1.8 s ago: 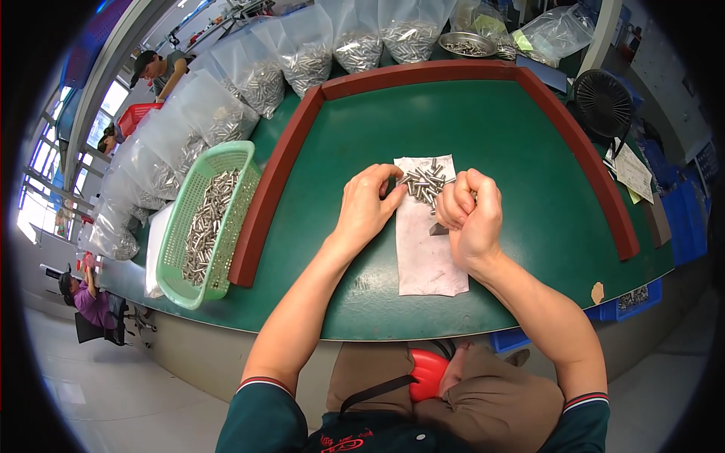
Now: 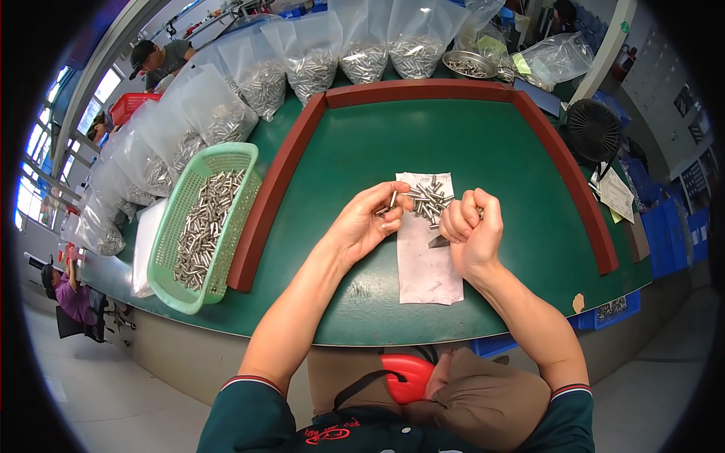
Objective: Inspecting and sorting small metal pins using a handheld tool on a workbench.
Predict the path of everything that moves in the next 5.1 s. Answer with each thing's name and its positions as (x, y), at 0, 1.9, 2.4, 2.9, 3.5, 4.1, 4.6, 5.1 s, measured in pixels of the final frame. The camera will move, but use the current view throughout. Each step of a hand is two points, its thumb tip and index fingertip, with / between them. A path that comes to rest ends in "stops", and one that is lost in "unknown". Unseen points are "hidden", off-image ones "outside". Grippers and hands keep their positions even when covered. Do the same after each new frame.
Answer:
left hand: (386, 181)/(401, 189) (397, 203)/(400, 197) (397, 198)/(407, 196) (390, 186)/(404, 195) (399, 208)/(400, 197) (408, 246)/(399, 244) stops

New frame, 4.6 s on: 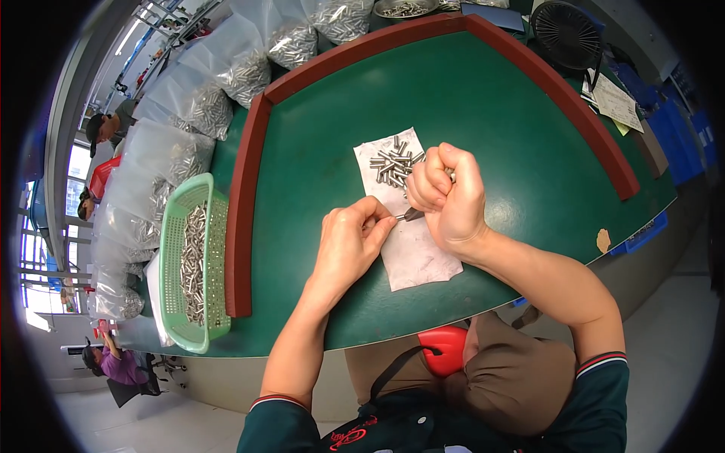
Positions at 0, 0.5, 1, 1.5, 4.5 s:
small metal pin: (399, 217) (400, 216) (389, 203) (353, 184) hidden
handful of metal pins: hidden hidden (357, 213) (348, 205) (342, 197)
left hand: (387, 222)/(378, 224) (388, 221)/(379, 225) (386, 203)/(381, 208) (339, 172)/(359, 184) (344, 168)/(358, 168)
right hand: (437, 150)/(447, 188) (418, 160)/(431, 197) (428, 150)/(438, 193) unknown

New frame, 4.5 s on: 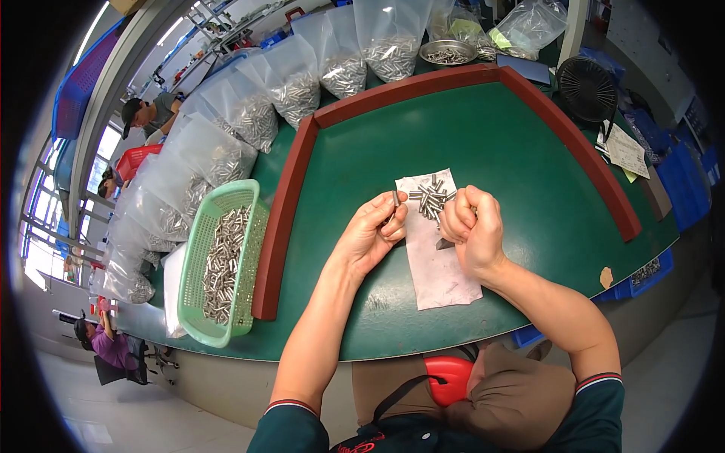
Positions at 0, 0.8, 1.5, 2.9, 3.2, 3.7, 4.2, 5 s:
handheld metal scraper blade: (445, 243) hidden hidden (458, 207) (450, 232) (451, 236) (448, 237) (445, 237)
small metal pin: hidden hidden (402, 206) (449, 257) (447, 249) (431, 244) stops
left hand: (389, 198)/(401, 199) (418, 213)/(416, 199) (393, 206)/(394, 206) (441, 262)/(437, 256) (430, 248)/(425, 244) (422, 247)/(417, 247) stops
right hand: (465, 187)/(473, 222) (470, 165)/(478, 163) (465, 172)/(470, 171) (494, 161)/(494, 201) (484, 168)/(487, 209) (477, 174)/(481, 213) unknown

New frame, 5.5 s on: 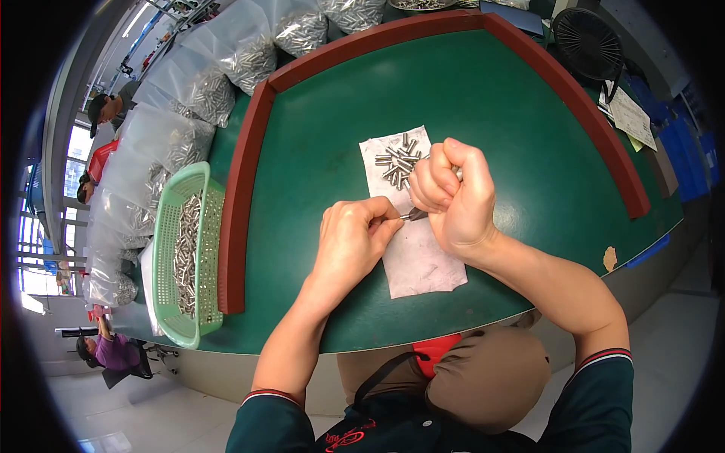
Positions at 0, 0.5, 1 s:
small metal pin: (397, 208) (387, 198) (376, 187)

